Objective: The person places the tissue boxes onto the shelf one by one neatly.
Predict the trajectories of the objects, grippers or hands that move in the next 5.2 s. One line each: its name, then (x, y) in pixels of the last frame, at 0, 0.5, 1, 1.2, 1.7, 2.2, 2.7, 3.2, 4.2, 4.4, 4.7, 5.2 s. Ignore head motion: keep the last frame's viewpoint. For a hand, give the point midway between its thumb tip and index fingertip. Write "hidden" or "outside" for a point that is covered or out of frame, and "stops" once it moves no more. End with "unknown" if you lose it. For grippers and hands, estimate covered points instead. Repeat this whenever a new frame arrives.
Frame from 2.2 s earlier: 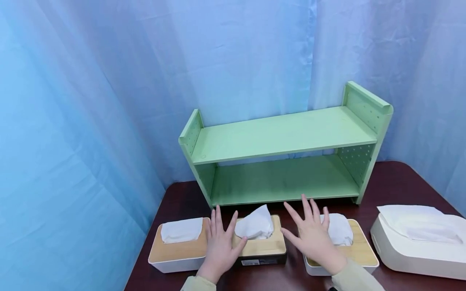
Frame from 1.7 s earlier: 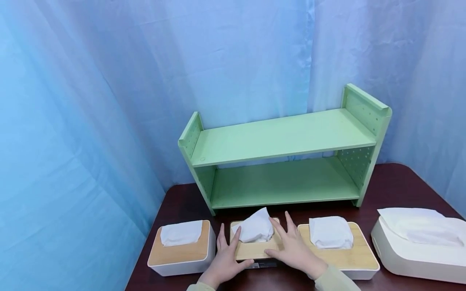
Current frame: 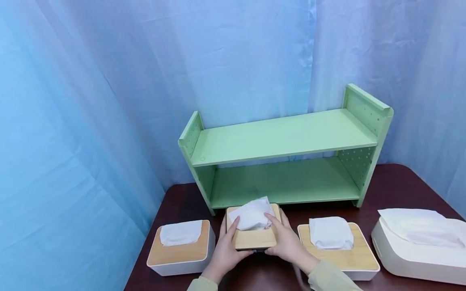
black tissue box with wooden lid: (253, 229) (255, 211) (255, 209) (254, 208) (253, 205) (253, 199) (251, 193) (251, 193) (248, 187) (247, 185) hidden hidden
left hand: (249, 231) (251, 215) (252, 212) (252, 212) (251, 207) (248, 202) (245, 198) (249, 210) (247, 208) (248, 204) unknown
right hand: (269, 232) (271, 215) (270, 212) (270, 211) (269, 207) (268, 200) (268, 197) (271, 210) (265, 208) (264, 206) unknown

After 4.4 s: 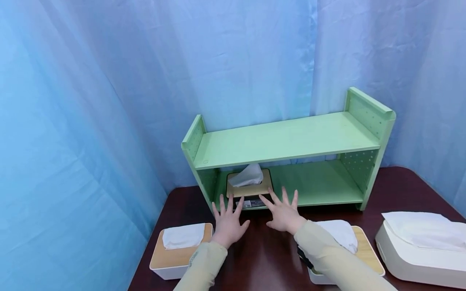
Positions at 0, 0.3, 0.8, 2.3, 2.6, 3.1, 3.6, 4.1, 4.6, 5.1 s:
white tissue box with yellow bamboo lid: (343, 253) (343, 253) (343, 253) (343, 253) (343, 253) (343, 253) (341, 254) (340, 254) (337, 254) (330, 253)

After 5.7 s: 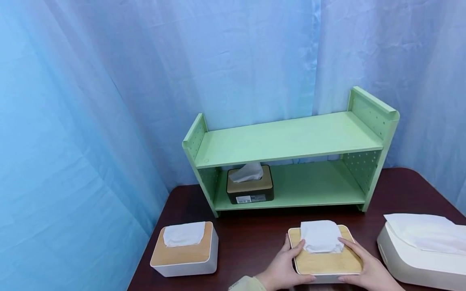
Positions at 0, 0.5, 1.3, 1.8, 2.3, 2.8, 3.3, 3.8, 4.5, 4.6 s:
white tissue box with yellow bamboo lid: (325, 253) (318, 234) (312, 211) (312, 207) (312, 200) (311, 195) (311, 193) (312, 192) (310, 187) (310, 185)
left hand: (312, 256) (305, 240) (300, 216) (301, 211) (301, 203) (301, 197) (297, 199) (307, 220) (306, 213) (306, 211)
right hand: (338, 255) (331, 238) (325, 214) (326, 210) (326, 201) (326, 195) (332, 197) (328, 217) (326, 209) (326, 207)

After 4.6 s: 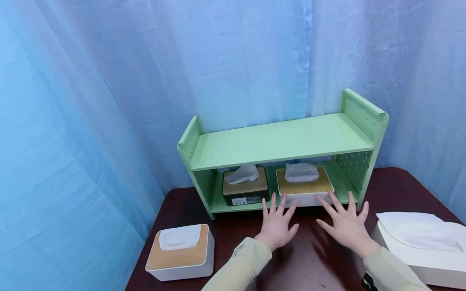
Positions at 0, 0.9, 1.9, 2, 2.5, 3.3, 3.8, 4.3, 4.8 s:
right hand: (320, 207) (318, 198) (311, 213) (309, 216) (305, 223) (294, 229) (258, 229) (240, 233) (228, 239)

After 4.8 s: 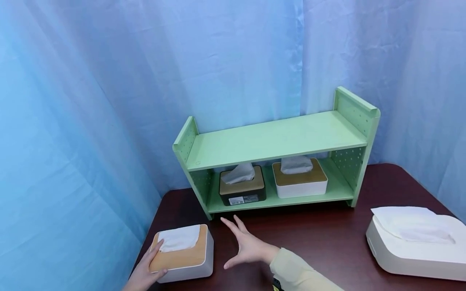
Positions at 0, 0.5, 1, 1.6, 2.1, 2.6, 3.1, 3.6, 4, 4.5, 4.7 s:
white tissue box with orange wooden lid: (181, 252) (201, 248) (213, 245) (225, 242) (239, 242) (256, 240) (266, 241) (272, 242) (272, 241) (265, 214) (256, 197)
left hand: (172, 250) (192, 246) (205, 243) (217, 239) (233, 239) (248, 238) (257, 240) (261, 242) (261, 243) (251, 225) (242, 211)
right hand: (226, 238) (222, 244) (227, 244) (240, 243) (255, 243) (271, 241) (280, 243) (288, 244) (288, 244) (284, 222) (278, 204)

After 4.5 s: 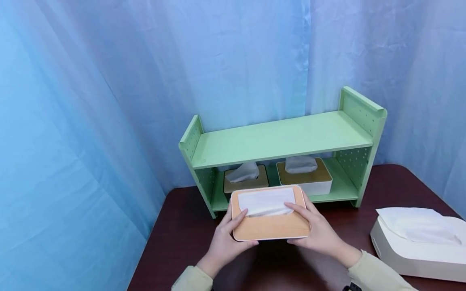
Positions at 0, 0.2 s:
white tissue box with orange wooden lid: (270, 213) (262, 195)
left hand: (256, 224) (247, 209)
right hand: (289, 221) (283, 203)

